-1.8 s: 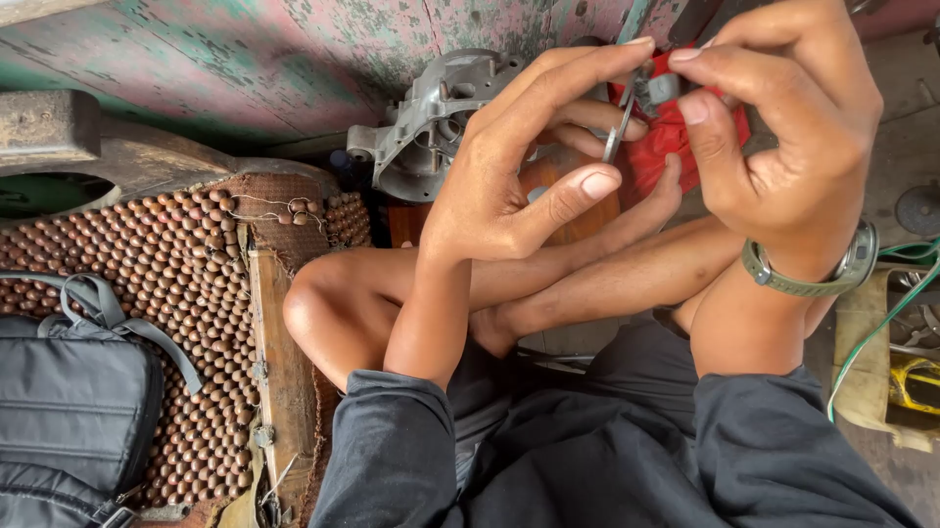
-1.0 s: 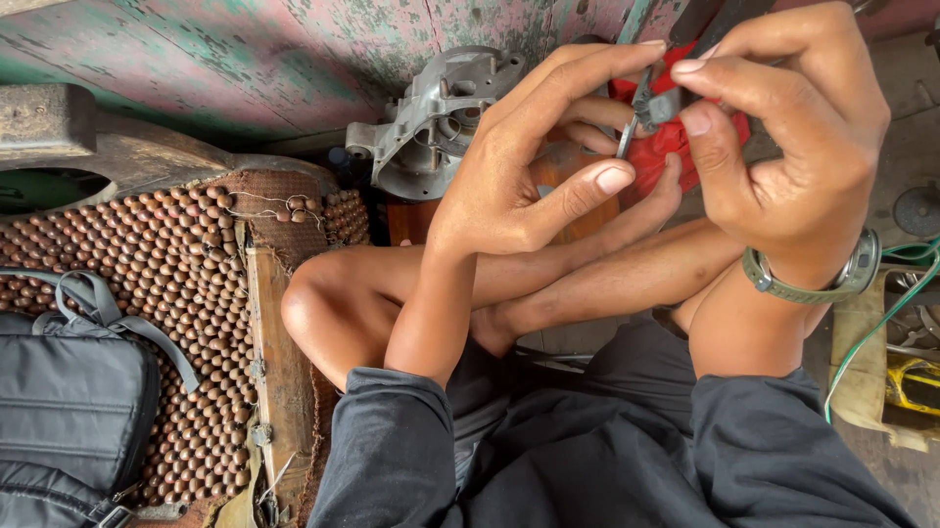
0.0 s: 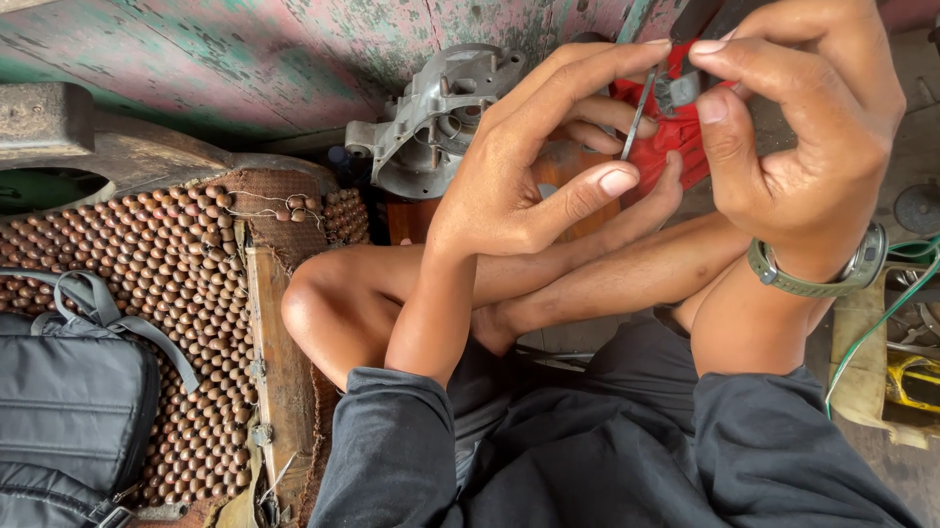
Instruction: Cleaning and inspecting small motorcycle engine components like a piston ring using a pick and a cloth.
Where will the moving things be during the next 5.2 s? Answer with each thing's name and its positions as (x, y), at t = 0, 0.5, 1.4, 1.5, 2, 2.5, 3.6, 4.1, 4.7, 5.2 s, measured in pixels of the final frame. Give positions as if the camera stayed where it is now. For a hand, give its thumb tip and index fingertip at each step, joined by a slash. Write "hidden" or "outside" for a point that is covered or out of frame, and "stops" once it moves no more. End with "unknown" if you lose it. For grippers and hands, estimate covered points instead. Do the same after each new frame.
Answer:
small dark-handled wire brush: (683, 89) (664, 111) (673, 100) (667, 107) (662, 111) (683, 93) (672, 106) (674, 95) (679, 86) (678, 76)
left hand: (633, 181)/(652, 56) (637, 182)/(656, 55) (639, 183)/(650, 62) (638, 178)/(649, 60) (631, 178)/(649, 60) (634, 180)/(649, 60) (630, 189)/(639, 59) (629, 188)/(632, 68) (632, 187)/(641, 67) (628, 179)/(622, 46)
right hand: (699, 78)/(702, 53) (686, 96)/(679, 74) (689, 83)/(685, 58) (679, 88)/(679, 65) (688, 88)/(679, 67) (702, 77)/(704, 53) (693, 79)/(689, 63) (700, 78)/(696, 54) (701, 75)/(696, 43) (694, 72)/(692, 48)

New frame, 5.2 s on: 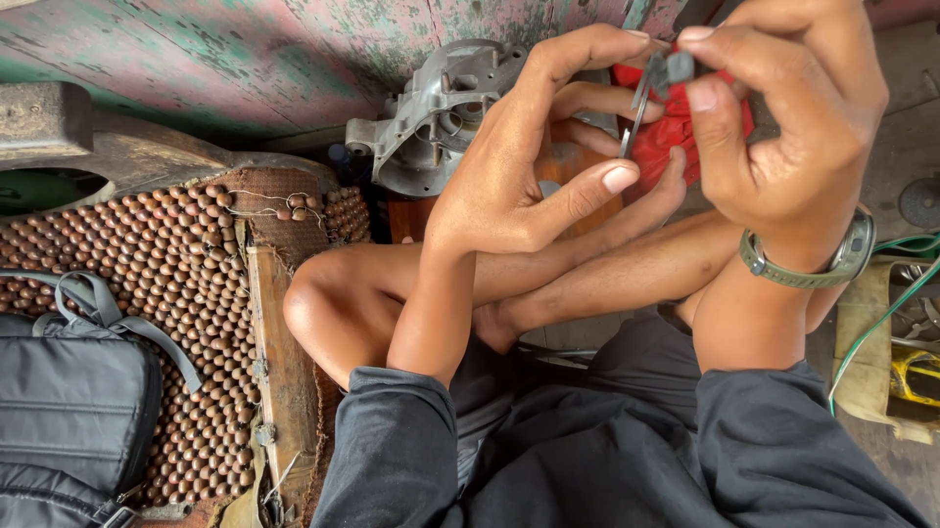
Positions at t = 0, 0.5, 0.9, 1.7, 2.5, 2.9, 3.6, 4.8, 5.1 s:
metal piston ring: (636, 111) (635, 107) (642, 110) (633, 106) (631, 102) (630, 100) (634, 79) (657, 89) (630, 98)
small dark-handled wire brush: (677, 69) (673, 79) (681, 63) (671, 72) (668, 89) (670, 74) hidden hidden (775, 217)
left hand: (628, 174)/(620, 38) (631, 176)/(648, 39) (633, 182)/(649, 43) (633, 177)/(653, 29) (636, 156)/(653, 39) (630, 157)/(653, 41) (643, 149)/(659, 22) (688, 150)/(689, 27) (646, 169)/(650, 33)
right hand: (693, 64)/(692, 39) (678, 94)/(690, 74) (685, 81)/(699, 62) (674, 85)/(688, 69) (668, 94)/(690, 68) (670, 85)/(696, 65) (648, 194)/(645, 149) unknown

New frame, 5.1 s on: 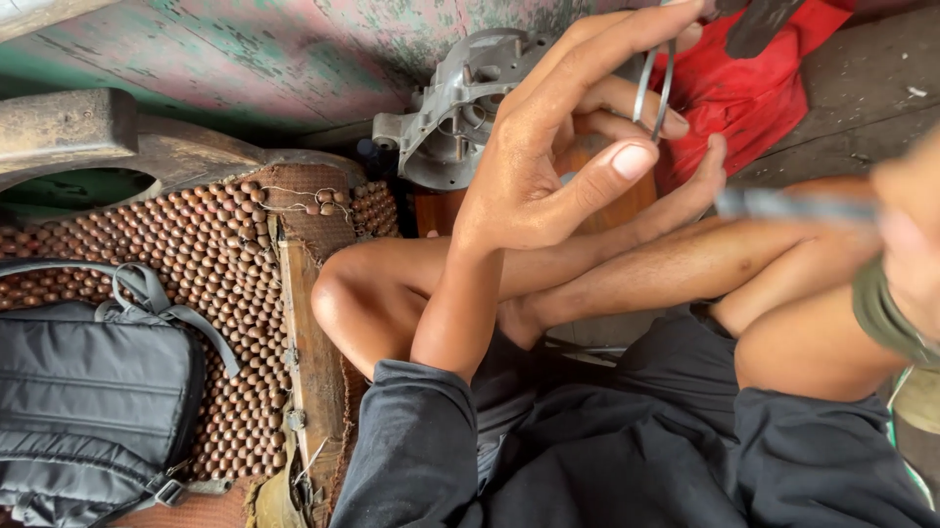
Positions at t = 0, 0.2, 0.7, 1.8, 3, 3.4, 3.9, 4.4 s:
metal piston ring: (655, 88) (640, 90) (650, 65) (659, 74) (659, 82) stops
small dark-handled wire brush: (822, 208) (814, 115) (702, 37) (700, 72) (704, 67) (700, 83) (710, 70) (711, 78)
left hand: (671, 162)/(677, 20) (641, 143)/(653, 21) (653, 132)/(660, 6) (662, 138)/(674, 15) (655, 144)/(669, 20) stops
right hand: (895, 220)/(880, 186) (770, 119)/(812, 23) (712, 101)/(753, 59) (708, 97)/(722, 66) (713, 89)/(727, 56) (706, 107)/(714, 73) (717, 88)/(724, 55) (714, 96)/(724, 65)

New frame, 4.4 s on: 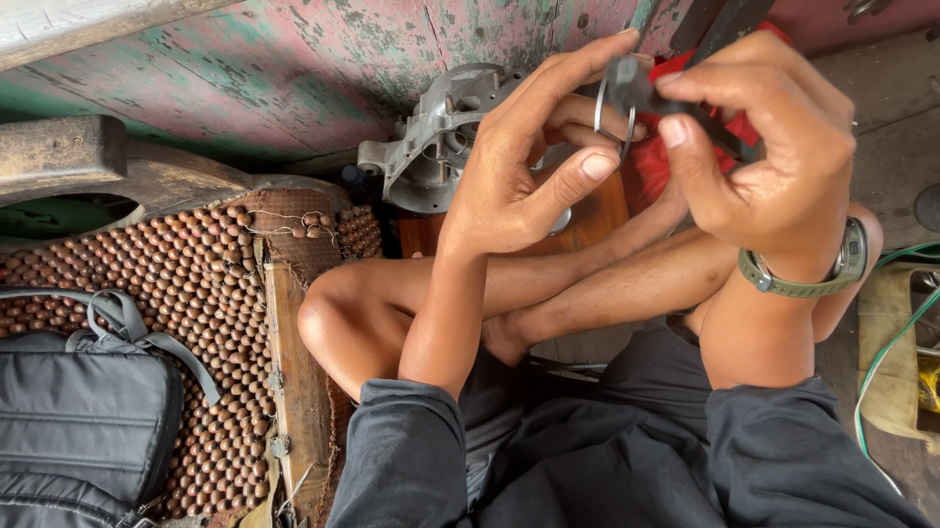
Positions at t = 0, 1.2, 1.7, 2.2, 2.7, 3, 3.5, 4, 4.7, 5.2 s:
left hand: (616, 160)/(620, 47) (625, 169)/(615, 38) (626, 167)/(613, 32) (624, 166)/(622, 36) (619, 163)/(621, 37) (618, 160)/(622, 36) (610, 143)/(621, 39) (602, 137)/(621, 40) (594, 158)/(617, 32) (598, 155)/(628, 45)

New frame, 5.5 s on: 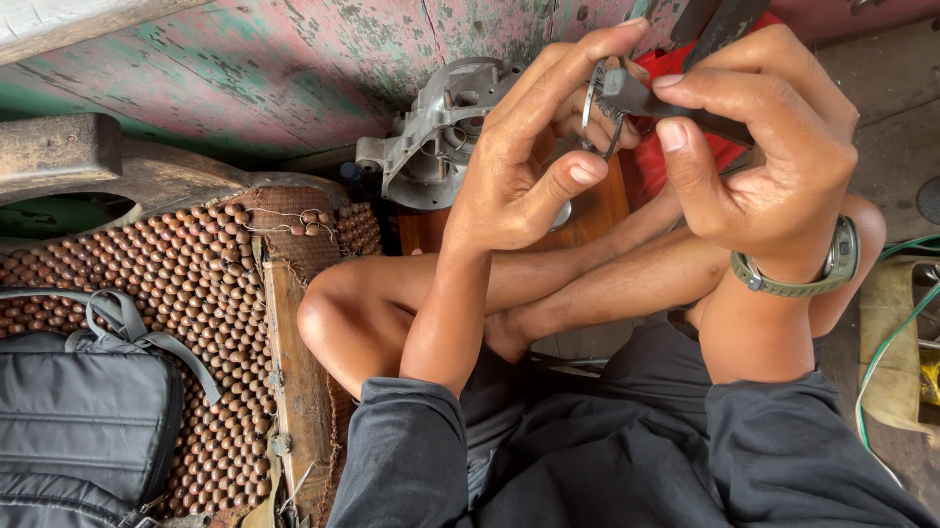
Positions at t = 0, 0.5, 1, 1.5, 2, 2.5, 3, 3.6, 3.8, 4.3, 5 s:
metal piston ring: (602, 109) (599, 119) (596, 122) (597, 127) (600, 127) (574, 107) (549, 140) (545, 145) (549, 150) (550, 150) (558, 151)
small dark-handled wire brush: (660, 106) (662, 107) (654, 112) (647, 114) (648, 102) (680, 106) (671, 118) (649, 132) (646, 124) (621, 138) (609, 149)
left hand: (611, 162)/(626, 38) (633, 190)/(629, 55) (620, 186)/(627, 57) (615, 187)/(626, 65) (614, 178)/(636, 57) (542, 134)/(621, 60) (490, 94)/(595, 134) (513, 104)/(584, 138) (517, 105)/(590, 141) (524, 105)/(590, 147) (540, 113)/(604, 150)
right hand: (665, 119)/(671, 89) (666, 118)/(673, 91) (662, 123)/(667, 98) (657, 125)/(663, 99) (662, 116)/(665, 91) (684, 113)/(690, 87) (672, 126)/(677, 99) (657, 138)/(660, 113) (657, 130)/(660, 104) (646, 127)/(629, 118) (642, 139)/(622, 128)

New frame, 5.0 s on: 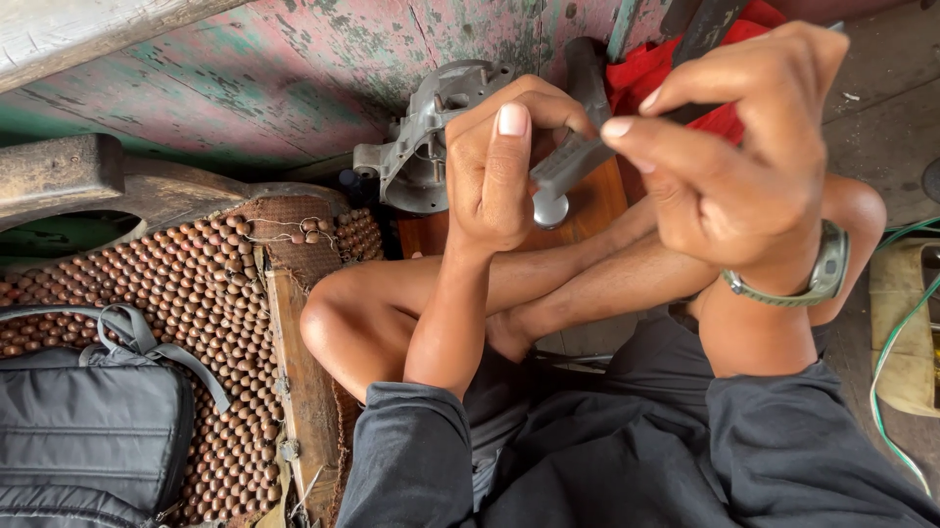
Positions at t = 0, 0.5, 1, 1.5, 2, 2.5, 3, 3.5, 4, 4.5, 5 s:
small dark-handled wire brush: (592, 150) (659, 101) (636, 115) (613, 123) (578, 156) (622, 124) (609, 130) (589, 151) (583, 162) (610, 138) (594, 158)
right hand: (623, 139)/(604, 128) (684, 88)/(676, 85) (656, 107)/(649, 98) (637, 102)/(628, 101) (611, 142)/(590, 137) (664, 109)/(642, 104) (643, 108)/(625, 106) (624, 129)/(606, 128) (622, 132)/(596, 139) (649, 112)/(623, 115) (633, 145)/(610, 130)

